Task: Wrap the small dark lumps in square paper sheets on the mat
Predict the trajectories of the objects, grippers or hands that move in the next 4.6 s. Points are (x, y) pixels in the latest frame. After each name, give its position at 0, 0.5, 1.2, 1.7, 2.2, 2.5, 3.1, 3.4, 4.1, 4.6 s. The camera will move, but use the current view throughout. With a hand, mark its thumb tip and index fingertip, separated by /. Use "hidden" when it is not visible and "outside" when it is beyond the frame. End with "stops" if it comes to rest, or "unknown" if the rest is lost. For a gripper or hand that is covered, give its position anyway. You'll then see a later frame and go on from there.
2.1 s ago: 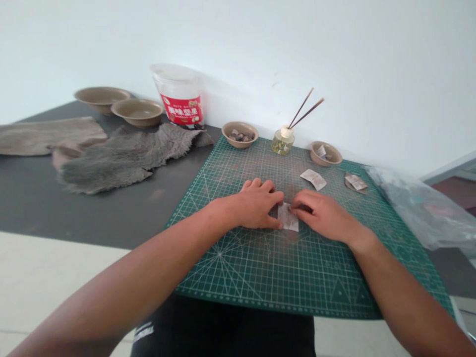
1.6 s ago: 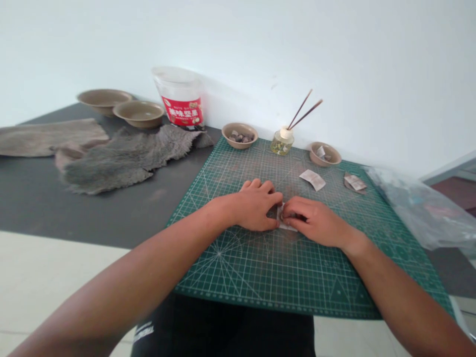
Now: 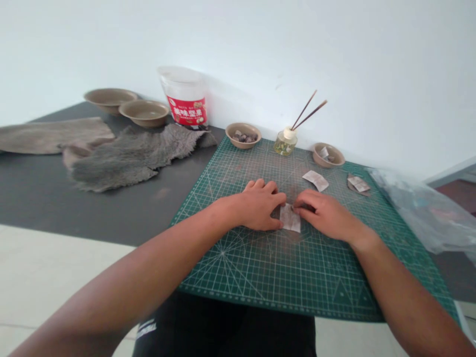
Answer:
small dark lump: (294, 207) (296, 222) (293, 219) (290, 208) (299, 219) (298, 208) (288, 209) (287, 225) (288, 219) (295, 208)
right hand: (299, 215)/(297, 217) (298, 223)/(294, 226) (296, 220)/(292, 224) (297, 214)/(295, 216) (298, 220)/(297, 222) (299, 214)/(298, 216) (296, 215)/(294, 218) (295, 226)/(292, 231) (296, 219)/(293, 223) (300, 214)/(295, 215)

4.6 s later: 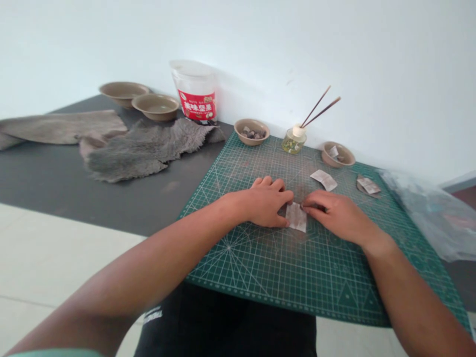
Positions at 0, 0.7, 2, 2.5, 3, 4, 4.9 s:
small dark lump: (302, 206) (305, 204) (301, 206) (296, 224) (302, 203) (316, 194) (324, 195)
left hand: (290, 226)/(291, 206) (290, 226)/(289, 206) (290, 225)/(290, 206) (291, 227)/(290, 206) (290, 226)/(291, 205) (319, 207)/(320, 190) (332, 206)/(343, 194)
right hand: (306, 213)/(302, 214) (306, 213)/(303, 216) (304, 213)/(301, 215) (302, 221)/(298, 225) (303, 211)/(302, 213) (323, 195)/(323, 198) (329, 198)/(318, 187)

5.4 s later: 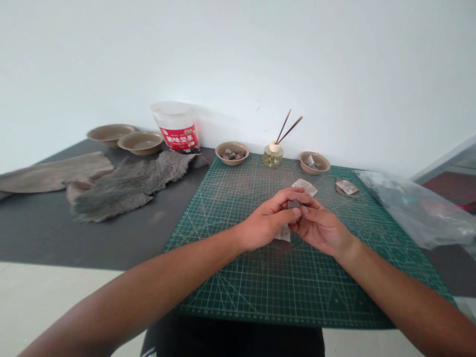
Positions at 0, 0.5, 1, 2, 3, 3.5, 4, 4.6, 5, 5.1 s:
dust-stained square paper sheet: (283, 233) (283, 233) (283, 233) (283, 233) (284, 222) (341, 184) (346, 187) stops
pale paper sheet with grey back: (305, 186) (305, 186) (305, 186) (305, 186) (305, 186) (305, 186) (304, 187) (271, 237) (276, 235) (276, 235)
left hand: (302, 214)/(310, 202) (302, 214)/(313, 202) (302, 215)/(312, 206) (296, 196)/(306, 214) (263, 178)/(269, 181) (266, 180)/(270, 184) (265, 178)/(269, 183) (258, 180)/(264, 177) (281, 193)/(288, 179) (282, 196)/(288, 179)
right hand: (299, 209)/(292, 197) (300, 209)/(293, 197) (299, 209)/(293, 200) (296, 215)/(291, 202) (284, 240)/(275, 208) (337, 183)/(348, 179) (304, 196)/(309, 178) (285, 251)/(272, 236) (296, 209)/(297, 194) (297, 208)/(298, 191)

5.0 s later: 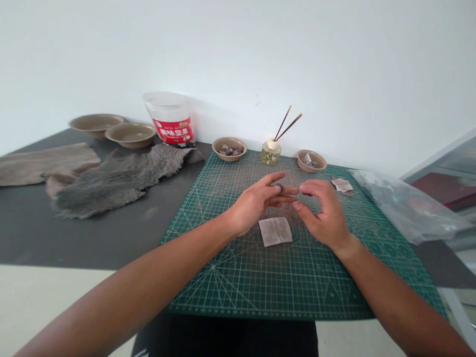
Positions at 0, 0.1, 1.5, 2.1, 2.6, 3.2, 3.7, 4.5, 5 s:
pale paper sheet with grey back: (275, 231) (275, 231) (274, 220) (275, 221) (274, 216) (275, 211) (328, 165) (316, 174) (317, 169)
left hand: (281, 190)/(287, 176) (282, 193)/(287, 176) (277, 187)/(276, 199) (242, 144)/(273, 157) (250, 149)/(276, 162) (247, 153)/(274, 162) (309, 242)/(308, 218) (276, 192)/(271, 178) (269, 179)/(264, 167)
right hand: (295, 205)/(297, 191) (296, 205)/(298, 187) (278, 224)/(270, 223) (278, 238)/(269, 221) (284, 222)/(277, 221) (286, 219)/(277, 217) (330, 167)/(329, 169) (319, 174)/(319, 174) (321, 170)/(321, 171)

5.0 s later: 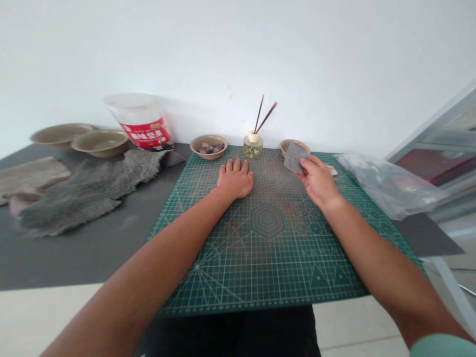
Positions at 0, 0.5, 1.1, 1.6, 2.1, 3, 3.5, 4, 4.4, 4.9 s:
pale paper sheet with grey back: (295, 159) (296, 155) (299, 155) (297, 158) (293, 165) (254, 210) (248, 204) (253, 206) (256, 206) (253, 212)
left hand: (252, 173)/(246, 162) (265, 173)/(260, 162) (288, 198)/(286, 183) (290, 242)/(298, 219) (249, 172)/(273, 180) (230, 159)/(251, 165) (278, 184)/(292, 159) (271, 159)/(283, 149) (254, 211)/(252, 203) (250, 214)/(253, 208)
right hand: (299, 159)/(300, 159) (301, 157)/(301, 158) (303, 156)/(304, 158) (302, 160)/(302, 161) (297, 164)/(297, 164) (257, 221)/(254, 212) (279, 183)/(285, 141) (240, 218)/(231, 189) (257, 205)/(254, 201) (258, 214)/(257, 213)

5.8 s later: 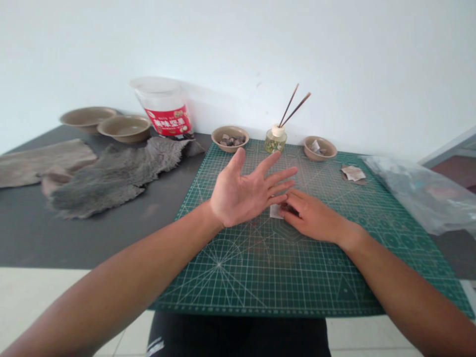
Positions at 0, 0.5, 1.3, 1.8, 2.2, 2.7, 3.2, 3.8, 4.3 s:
small dark lump: hidden hidden (280, 214) (285, 204) (286, 204) (283, 217) (278, 201) (278, 216) (284, 200)
left hand: (246, 143)/(288, 154) (273, 210)/(280, 197) (271, 218)/(272, 202) stops
right hand: (283, 213)/(276, 208) (283, 212)/(284, 214) (283, 217)/(283, 222) (287, 209)/(287, 212) (288, 211)/(288, 216) (285, 218)/(284, 222) (286, 205)/(286, 208) (283, 213)/(284, 219) (286, 207)/(287, 211)

